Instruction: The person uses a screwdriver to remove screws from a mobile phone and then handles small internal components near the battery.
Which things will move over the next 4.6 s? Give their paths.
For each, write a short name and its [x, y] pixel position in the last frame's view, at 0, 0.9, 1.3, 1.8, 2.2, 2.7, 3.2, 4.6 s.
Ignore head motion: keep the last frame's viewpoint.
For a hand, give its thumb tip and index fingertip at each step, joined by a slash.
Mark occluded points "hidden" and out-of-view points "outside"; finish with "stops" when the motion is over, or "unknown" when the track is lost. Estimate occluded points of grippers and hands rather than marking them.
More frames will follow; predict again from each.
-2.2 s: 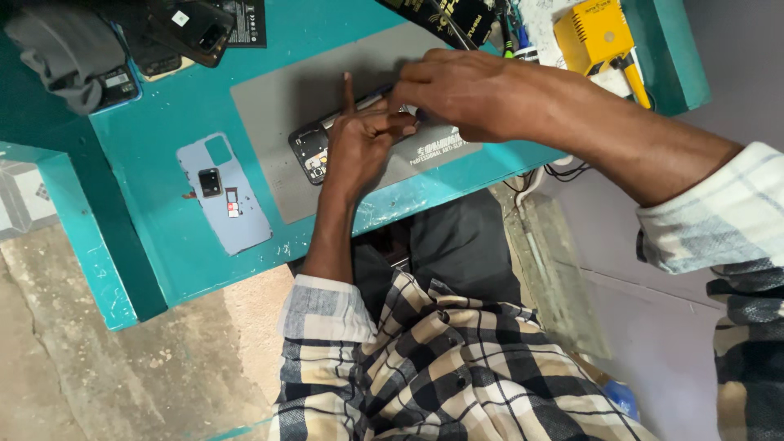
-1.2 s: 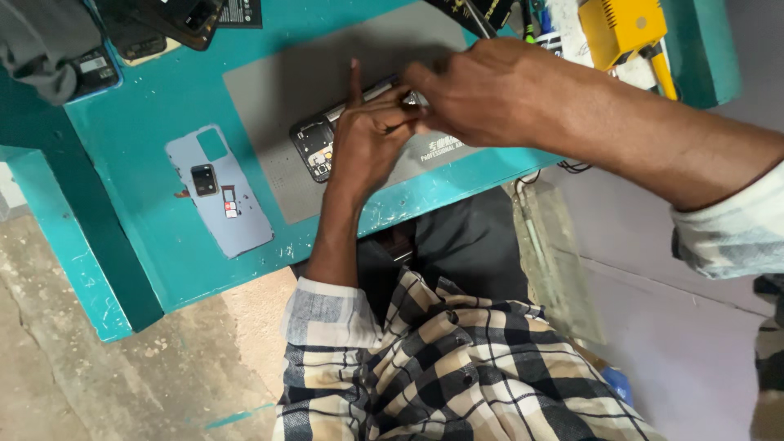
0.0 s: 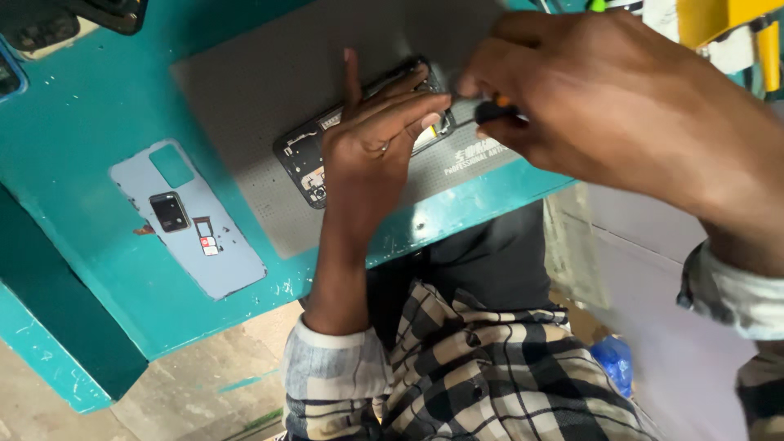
opened smartphone with exposed battery: [363, 132] [370, 136] [371, 143] [375, 148] [377, 149] [377, 151] [381, 148] [384, 149]
black and orange screwdriver: [495, 110] [546, 146] [540, 147] [531, 143] [547, 122] [538, 108] [573, 97] [583, 94]
left hand: [432, 113]/[445, 101] [478, 153]/[486, 139] [485, 156]/[486, 147] [485, 154]/[479, 137] [490, 150]/[481, 125] [469, 146]/[478, 132] [460, 133]/[467, 133] [465, 136]/[461, 133]
right hand: [498, 129]/[492, 90] [501, 191]/[503, 52] [492, 176]/[528, 92] [516, 151]/[554, 103] [521, 143]/[578, 109] [543, 133]/[605, 85] [606, 94]/[681, 61] [618, 84]/[680, 59]

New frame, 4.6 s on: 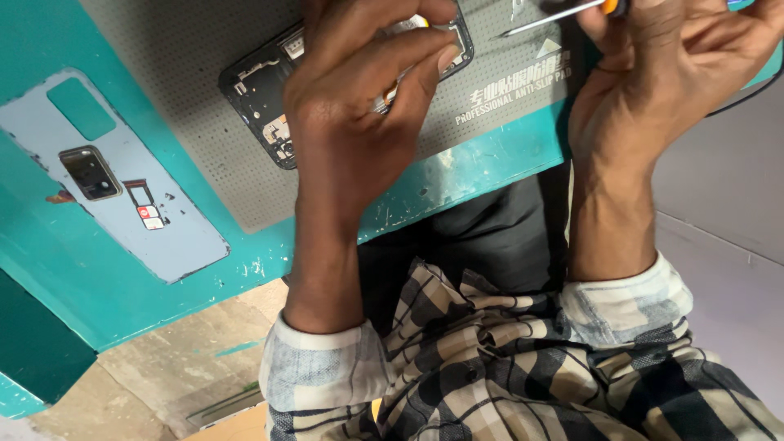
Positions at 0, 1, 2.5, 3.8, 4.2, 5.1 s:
opened smartphone with exposed battery: [345, 69] [336, 47] [317, 46] [315, 47] [312, 52] [350, 106]
black and orange screwdriver: [608, 6] [613, 57] [519, 22] outside outside [598, 173]
left hand: [455, 49]/[449, 42] [400, 16]/outside [381, 27]/[393, 5] [376, 22]/[394, 12] [367, 43]/[375, 12] [376, 150]/[323, 51]
right hand: outside [555, 88]/[759, 81] [514, 76]/outside [494, 66]/[517, 10] [543, 7]/outside [466, 55]/outside

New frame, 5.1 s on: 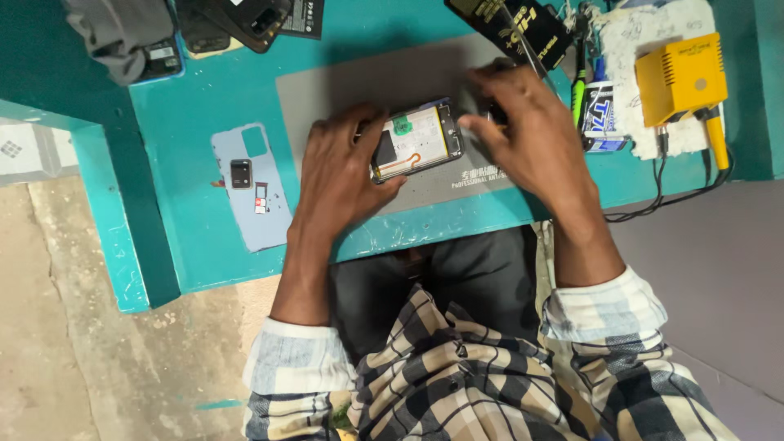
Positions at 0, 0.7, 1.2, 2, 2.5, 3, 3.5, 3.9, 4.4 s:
opened smartphone with exposed battery: [390, 146] [406, 133] [386, 135] [377, 95] [383, 108] [388, 109] [387, 98] stops
black and orange screwdriver: [497, 113] [501, 59] stops
left hand: [397, 183]/[383, 113] [410, 179]/[385, 104] [378, 178]/[343, 114] [321, 118]/[319, 95] [315, 126]/[321, 111] [319, 134]/[330, 122] [314, 123]/[320, 102] [320, 118]/[321, 93] [315, 121]/[320, 90]
right hand: [461, 127]/[473, 71] [463, 164]/[447, 85] [440, 158]/[428, 85] [445, 90]/[439, 61] [460, 99]/[437, 86] [472, 106]/[444, 97] [454, 89]/[447, 64] [440, 93]/[440, 61] [437, 94]/[435, 57]

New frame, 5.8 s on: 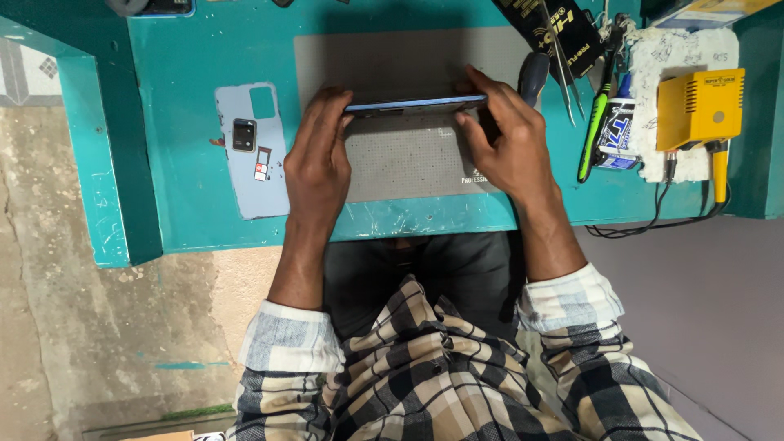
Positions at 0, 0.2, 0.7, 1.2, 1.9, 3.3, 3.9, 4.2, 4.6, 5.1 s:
opened smartphone with exposed battery: [414, 107] [414, 105] [413, 102] [414, 106] [413, 107] [412, 105] [421, 73] [421, 64] [408, 70] [404, 78]
left hand: [335, 119]/[345, 92] [335, 117]/[347, 91] [336, 116]/[345, 90] [340, 119]/[349, 96] [349, 122]/[341, 88] [327, 130]/[345, 103] [371, 111]/[366, 81] [393, 107]/[385, 74] [396, 107]/[379, 75] [395, 109]/[378, 79]
right hand: [461, 114]/[469, 66] [465, 108]/[467, 68] [463, 109]/[468, 61] [467, 109]/[468, 66] [474, 107]/[477, 66] [479, 107]/[470, 82] [483, 102]/[486, 79] [484, 104]/[487, 76] [468, 118]/[471, 79] [465, 124]/[471, 84]

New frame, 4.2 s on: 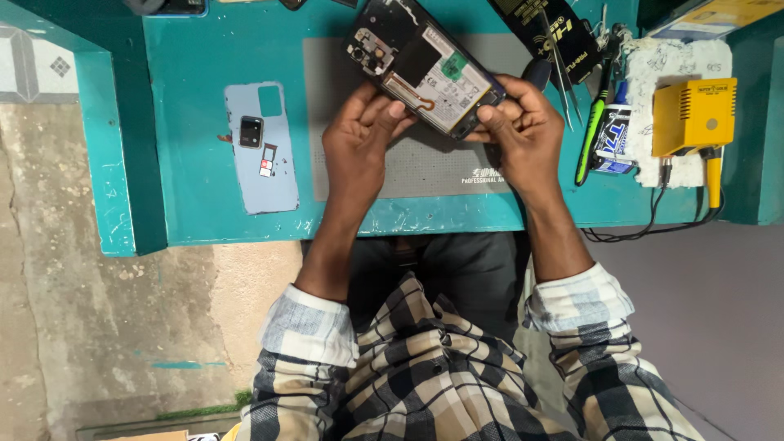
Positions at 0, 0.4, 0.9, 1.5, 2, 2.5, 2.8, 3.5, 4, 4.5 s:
opened smartphone with exposed battery: [424, 66] [411, 72] [407, 80] [404, 82] [388, 92] [350, 100] [362, 99] [368, 101] [352, 97] [356, 98]
black and orange screwdriver: [537, 74] [537, 74] [537, 74] [537, 74] [537, 74] [537, 74] [520, 97] [518, 138] [481, 166] [454, 170]
left hand: [397, 106]/[389, 76] [399, 106]/[383, 76] [399, 108]/[383, 80] [394, 112]/[380, 83] [385, 123]/[370, 98] [342, 115]/[325, 86] [377, 128]/[337, 89] [399, 135]/[370, 108] [395, 129]/[360, 100] [395, 133]/[359, 102]
right hand: [484, 105]/[487, 80] [468, 119]/[472, 82] [465, 125]/[472, 87] [458, 132]/[466, 91] [479, 109]/[488, 83] [521, 109]/[550, 101] [510, 110]/[554, 85] [515, 159]/[559, 129] [473, 182]/[481, 144] [439, 181]/[445, 157]

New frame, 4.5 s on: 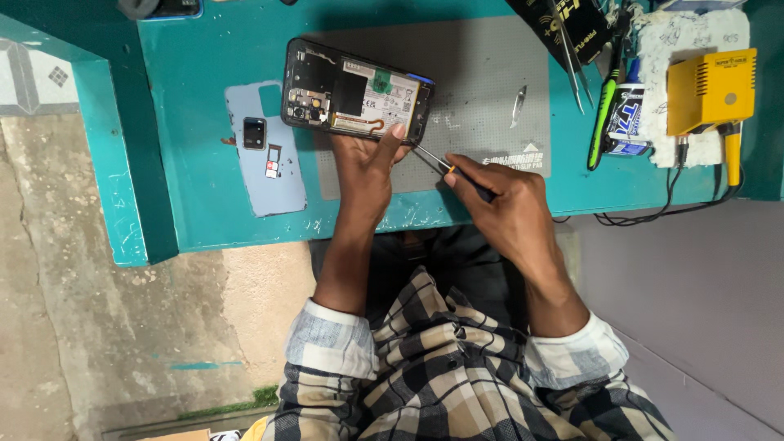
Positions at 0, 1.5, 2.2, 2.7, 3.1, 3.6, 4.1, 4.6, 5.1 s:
opened smartphone with exposed battery: [358, 93] [376, 103] [366, 105] [375, 109] [371, 112] [369, 111] [365, 109] [364, 114] [357, 106]
black and orange screwdriver: [463, 178] [489, 170] [485, 181] [480, 160] [492, 170] [478, 157] [494, 172] stops
left hand: [400, 128]/[362, 97] [400, 127]/[412, 139] [397, 127]/[403, 138] [402, 130]/[405, 132] [399, 134]/[401, 126] [397, 133]/[392, 124] [397, 132]/[383, 119] [396, 136]/[378, 112] [390, 132]/[369, 107]
right hand: [448, 177]/[453, 151] [450, 181]/[455, 169] [446, 188]/[447, 176] [463, 179]/[457, 153] [458, 184]/[458, 167] [461, 183]/[451, 149] [452, 184]/[447, 161] [468, 180]/[464, 136] [449, 178]/[445, 159]

